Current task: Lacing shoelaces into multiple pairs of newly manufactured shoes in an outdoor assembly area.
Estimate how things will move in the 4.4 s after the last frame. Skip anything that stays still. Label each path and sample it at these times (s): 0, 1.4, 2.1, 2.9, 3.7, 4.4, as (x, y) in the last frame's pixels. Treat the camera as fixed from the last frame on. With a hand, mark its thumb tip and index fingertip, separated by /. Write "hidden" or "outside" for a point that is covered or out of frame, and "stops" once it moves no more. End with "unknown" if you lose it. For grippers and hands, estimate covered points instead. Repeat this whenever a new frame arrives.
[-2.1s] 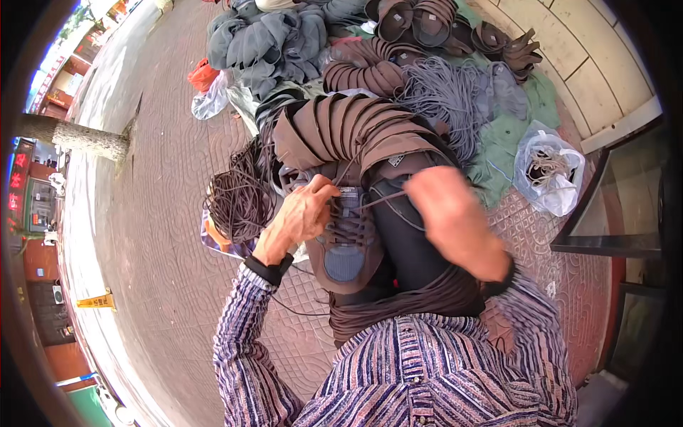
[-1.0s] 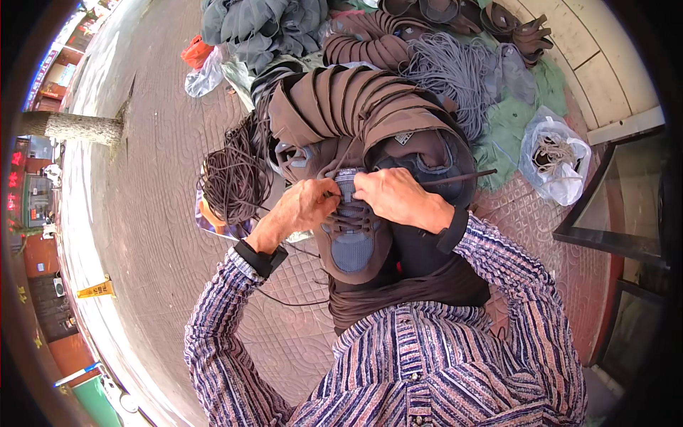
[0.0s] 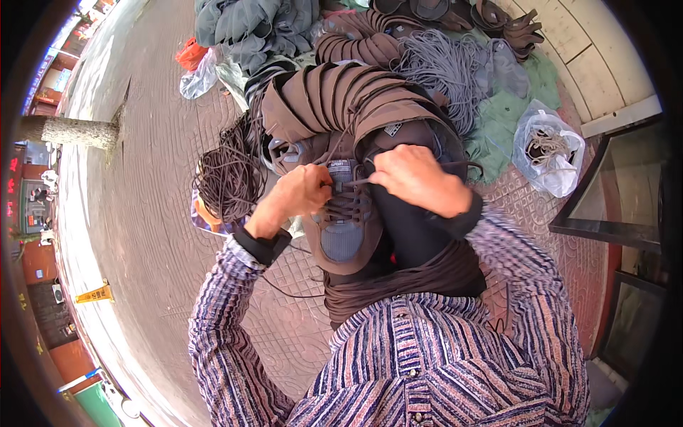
brown and grey shoe upper: (343, 217) (337, 214) (335, 223) (337, 213) (334, 206) (336, 276)
brown shoelace: (347, 200) (353, 197) (339, 203) (340, 196) (336, 186) (333, 151)
left hand: (324, 188)/(321, 181) (341, 171)/(338, 174) (352, 178)/(357, 181) (335, 171)/(334, 177) (216, 75)/(236, 77) (315, 80)/(331, 87)
right hand: (373, 177)/(386, 172) (369, 177)/(371, 178) (363, 187)/(361, 165) (357, 195)/(364, 187) (307, 146)/(314, 159) (321, 61)/(319, 62)

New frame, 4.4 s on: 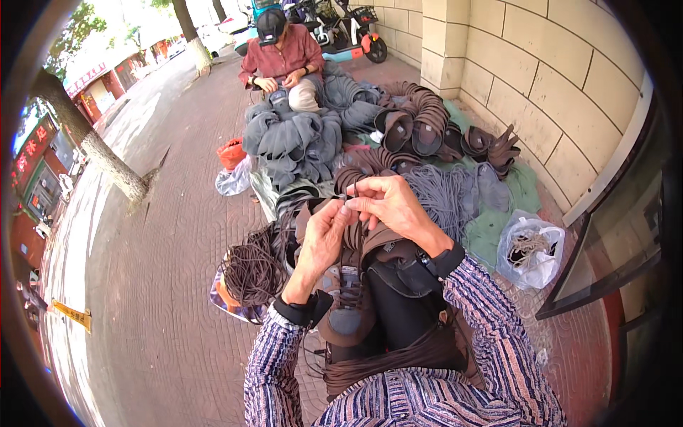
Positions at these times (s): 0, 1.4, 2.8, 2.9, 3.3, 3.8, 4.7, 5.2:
brown and grey shoe upper: (347, 296) (347, 296) (347, 296) (347, 296) (347, 296) (347, 296) (345, 300) (378, 297)
brown shoelace: (352, 251) (359, 270) (357, 274) (357, 279) (362, 281) (363, 277) (350, 294) hidden
long curved stack of brown shoe uppers: (379, 230) (379, 230) (379, 230) (379, 230) (379, 230) (379, 230) (359, 224) (351, 232)
left hand: (347, 208)/(355, 213) (356, 263)/(361, 264) (357, 264)/(354, 267) (357, 261)/(355, 264) (361, 266)/(363, 270) (360, 263)/(363, 268) (335, 262)/(335, 267) (356, 287)/(365, 281)
right hand: (352, 197)/(350, 197) (376, 251)/(376, 263) (363, 245)/(363, 242) (360, 259)/(359, 255) (366, 266)/(366, 260) (364, 265)/(370, 251) (395, 230)/(396, 221) (371, 255)/(364, 241)

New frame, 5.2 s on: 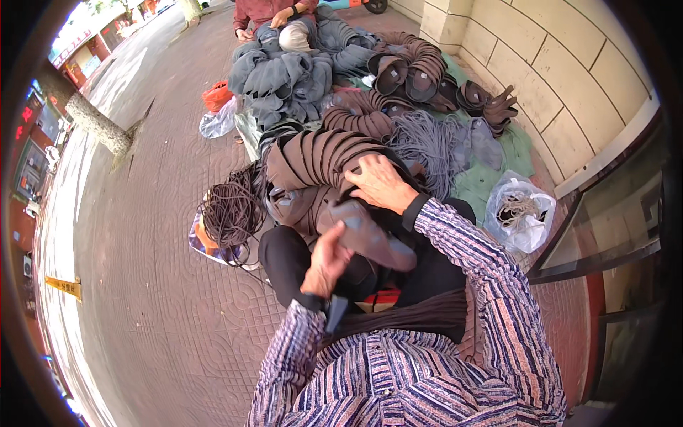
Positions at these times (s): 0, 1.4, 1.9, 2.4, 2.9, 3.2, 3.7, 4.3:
brown and grey shoe upper: (363, 233) (300, 206) (333, 209) (323, 143) (322, 139) (346, 133) (343, 134) (352, 145)
brown and grey shoe upper: hidden hidden hidden hidden hidden (387, 217) (373, 217) (396, 239)
brown shoelace: hidden hidden hidden hidden (320, 128) (347, 129) (339, 132) (354, 145)
long curved stack of brown shoe uppers: (336, 158) (396, 172) stops
stack of brown and grey shoe uppers: (306, 208) (306, 208) (351, 206) (356, 180) (375, 176) (338, 167) (334, 160) (324, 173)
left hand: (340, 224)/(350, 218) (269, 206)/(269, 203) (297, 184)/(316, 192) (303, 149)/(328, 159) (364, 192)/(319, 183) (348, 214)/(335, 208) (329, 214)/(341, 210) (361, 241)/(360, 225)
right hand: (357, 191)/(350, 174) (371, 263)/(368, 258) (369, 237)/(382, 234) (416, 210)/(400, 211) (421, 145)/(413, 147) (397, 169)/(383, 168) (394, 173)/(377, 168) (397, 204)/(391, 202)

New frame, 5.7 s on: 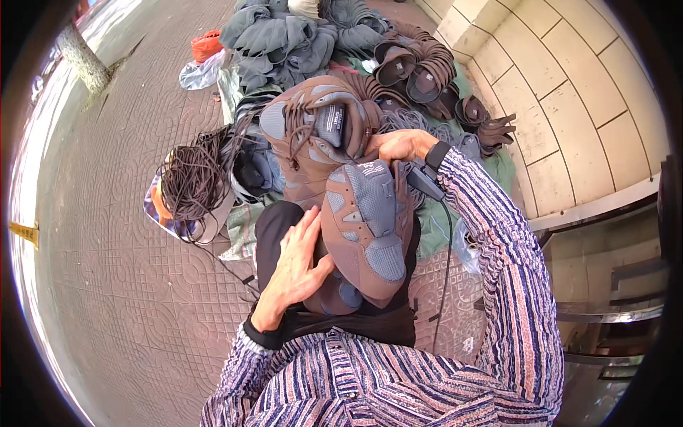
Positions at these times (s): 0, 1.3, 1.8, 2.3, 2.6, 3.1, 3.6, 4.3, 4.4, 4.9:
brown and grey shoe upper: (313, 123) (302, 123) (308, 140) stops
brown and grey shoe upper: (368, 226) (328, 231) (331, 238) (323, 253) (324, 258) (324, 247) (326, 245) (334, 244) stops
brown shoelace: (300, 123) (282, 127) (287, 139) (295, 157) stops
stack of brown and grey shoe uppers: (315, 165) (314, 152) (318, 160) (334, 151) stops
left hand: (338, 259)/(322, 209) (345, 267)/(296, 215) (345, 269)/(313, 232) (305, 221)/(299, 207) (302, 233)/(293, 205) (292, 258)/(290, 241) (317, 215)/(315, 193) (126, 278)/(128, 265) (60, 255)/(68, 248) (63, 285)/(69, 262)
right hand: (385, 168)/(362, 167) (334, 182)/(325, 174) (349, 204)/(350, 180) (316, 233)/(317, 206) (314, 212)/(318, 199) (353, 205)/(354, 201) (326, 320)/(332, 316) (431, 301)/(422, 302) (435, 289)/(428, 289) (446, 262)/(444, 256)

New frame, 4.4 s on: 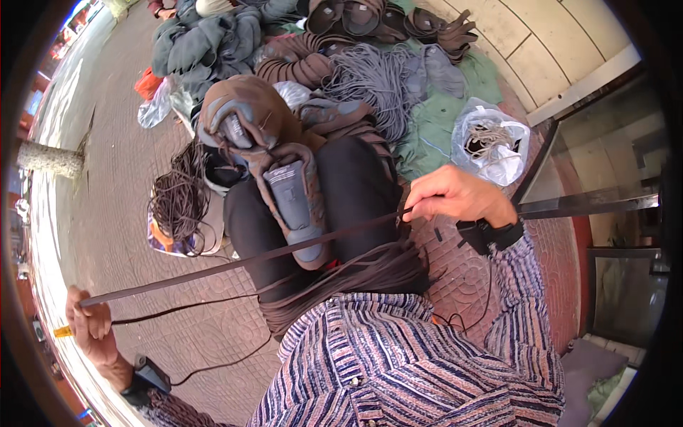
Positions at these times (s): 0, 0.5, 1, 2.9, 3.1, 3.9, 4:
brown shoelace: (251, 260) (296, 254) (332, 259) (305, 228) stops
left hand: (75, 309)/(80, 302) (93, 338)/(93, 318) (239, 259)/(239, 247) unknown
right hand: (414, 213)/(408, 216) (443, 181)/(440, 175) (350, 211)/(348, 209) (323, 230)/(324, 227) (322, 228)/(323, 226) (325, 235)/(319, 228) (324, 235)/(318, 228)

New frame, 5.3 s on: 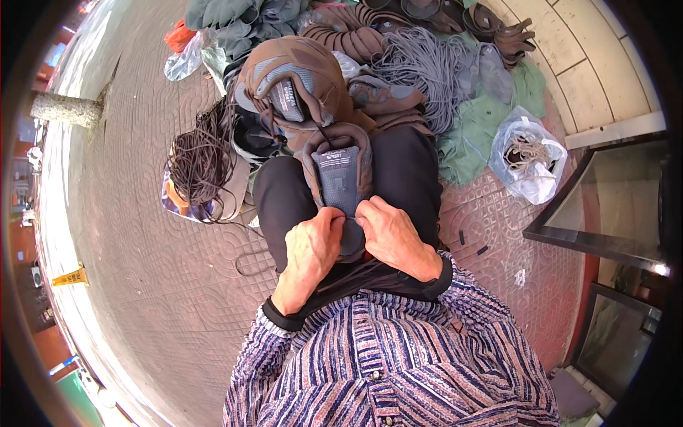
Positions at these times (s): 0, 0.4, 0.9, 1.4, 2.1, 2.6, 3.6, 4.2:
left hand: (341, 218)/(339, 215) (334, 222)/(331, 219) (331, 223)/(328, 218) (333, 222)/(331, 217) (332, 224)/(330, 218) (331, 225)/(325, 220) (336, 225)/(334, 218) (336, 225)/(333, 219)
right hand: (364, 224)/(365, 218) (360, 235)/(358, 221) (356, 234)/(353, 219) (354, 231)/(350, 220) (356, 225)/(357, 221) (350, 227)/(352, 222) (359, 228)/(359, 223) (357, 229)/(358, 224)

